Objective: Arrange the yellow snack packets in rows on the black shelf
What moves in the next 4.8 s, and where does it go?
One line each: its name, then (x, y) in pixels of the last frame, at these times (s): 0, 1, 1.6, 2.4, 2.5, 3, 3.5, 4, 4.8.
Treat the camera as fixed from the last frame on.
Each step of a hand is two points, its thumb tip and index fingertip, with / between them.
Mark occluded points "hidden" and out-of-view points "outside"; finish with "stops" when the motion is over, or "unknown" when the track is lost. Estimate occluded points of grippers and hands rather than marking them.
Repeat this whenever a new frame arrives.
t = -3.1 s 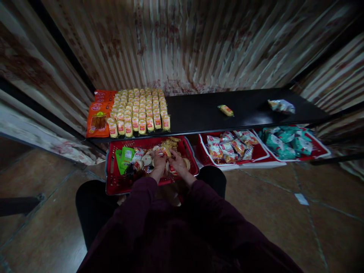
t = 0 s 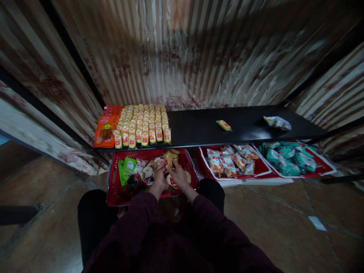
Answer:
yellow snack packet with red label: (168, 160) (168, 154) (161, 141) (160, 137) (160, 137) (160, 134) (160, 132) (160, 129) (159, 129)
left hand: (168, 167)/(166, 161) (165, 163)/(166, 156) (158, 151)/(159, 143) (157, 147)/(160, 139) (158, 147)/(160, 139) (160, 144)/(163, 136) (158, 145)/(163, 136) (160, 142)/(164, 135) (159, 141)/(162, 134)
right hand: (167, 166)/(168, 161) (169, 159)/(169, 153) (164, 147)/(165, 140) (164, 146)/(161, 138) (164, 146)/(161, 138) (164, 148)/(160, 141) (168, 136)/(171, 129) (167, 134)/(170, 125) (165, 134)/(168, 125)

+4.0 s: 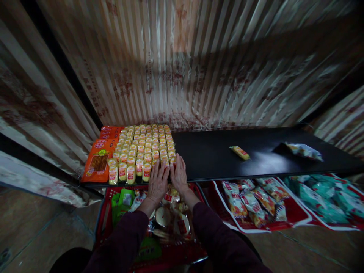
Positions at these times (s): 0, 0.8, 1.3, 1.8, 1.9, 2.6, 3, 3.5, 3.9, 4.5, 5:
yellow snack packet with red label: (164, 159) (163, 158) (163, 160) (163, 160) (163, 159) (163, 159) (162, 160) (162, 166) stops
left hand: (164, 177)/(170, 168) (163, 175)/(167, 166) (163, 176)/(165, 166) (165, 177)/(166, 165) (165, 177)/(166, 165) (165, 177)/(165, 166) (166, 179)/(165, 166) (157, 186)/(155, 173) (153, 189)/(151, 176) stops
right hand: (173, 165)/(177, 154) (170, 165)/(173, 154) (170, 167)/(175, 156) (171, 167)/(176, 155) (171, 165)/(176, 154) (169, 165)/(176, 153) (170, 169)/(177, 156) (164, 183)/(161, 171) (156, 186)/(154, 174) stops

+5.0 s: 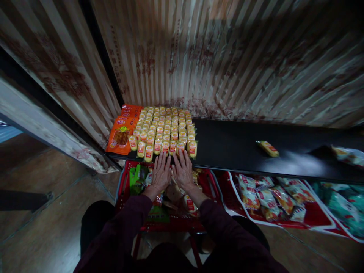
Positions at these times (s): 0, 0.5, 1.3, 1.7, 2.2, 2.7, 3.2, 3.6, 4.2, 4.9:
yellow snack packet with red label: (149, 153) (149, 152) (149, 155) (148, 158) (146, 155) (149, 149) (147, 148) (149, 147) stops
left hand: (169, 168)/(170, 157) (153, 163)/(151, 152) (141, 156)/(137, 148) (140, 156)/(137, 149) (139, 156)/(137, 150) (140, 155)/(139, 149) (144, 156)/(144, 147) (147, 156)/(147, 146) (148, 155)/(150, 145) (150, 153)/(148, 143)
right hand: (174, 166)/(173, 155) (164, 168)/(162, 157) (146, 162)/(151, 149) (147, 162)/(147, 152) (148, 149)/(146, 147) (150, 142)/(149, 139) (152, 146)/(150, 140) (163, 151)/(165, 141) stops

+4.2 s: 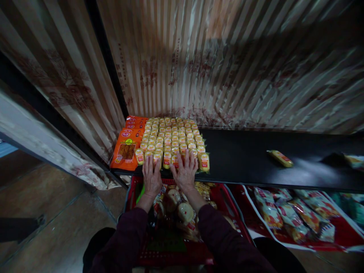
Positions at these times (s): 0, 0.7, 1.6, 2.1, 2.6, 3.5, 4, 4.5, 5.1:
yellow snack packet with red label: (193, 156) (194, 155) (194, 156) (193, 156) (194, 156) (192, 164) stops
left hand: (157, 170)/(159, 159) (159, 168)/(156, 157) (161, 168)/(158, 157) (162, 168)/(158, 156) (162, 169)/(159, 157) (164, 171)/(156, 159) (155, 171)/(154, 160) (154, 180)/(154, 168) (152, 175)/(152, 164)
right hand: (172, 164)/(178, 152) (172, 164)/(177, 153) (173, 165)/(177, 152) (173, 165)/(177, 153) (173, 165)/(177, 152) (169, 175)/(170, 162) (159, 181)/(156, 167) stops

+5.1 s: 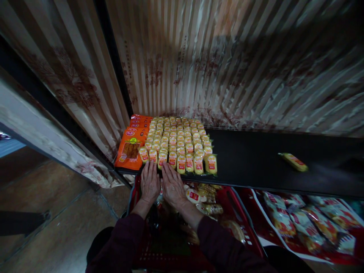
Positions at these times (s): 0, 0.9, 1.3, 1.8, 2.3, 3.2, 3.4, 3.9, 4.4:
right hand: (164, 179)/(161, 165) (166, 179)/(161, 166) (169, 181)/(163, 167) (171, 181)/(164, 168) (165, 177)/(161, 164) (165, 178)/(161, 163) (165, 178)/(161, 163) (165, 177)/(160, 164) (175, 174)/(174, 160)

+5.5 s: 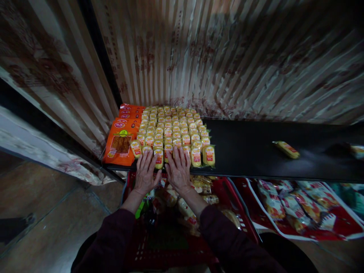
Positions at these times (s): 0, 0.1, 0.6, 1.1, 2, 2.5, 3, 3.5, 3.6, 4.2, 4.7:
left hand: (159, 170)/(158, 155) (160, 171)/(158, 155) (159, 169)/(157, 155) (157, 169)/(159, 155) (158, 168)/(157, 155) (161, 171)/(157, 156) (161, 173)/(157, 157) (174, 210)/(180, 200) (179, 223)/(184, 212) (196, 222)/(197, 213) (202, 229)/(203, 220)
right hand: (168, 165)/(167, 151) (167, 165)/(167, 152) (167, 167)/(166, 154) (167, 167)/(165, 155) (167, 168)/(164, 156) (167, 170)/(164, 157) (169, 177)/(166, 164) (185, 211)/(178, 199) (190, 218)/(183, 207) (211, 214)/(202, 207) (225, 227)/(213, 220)

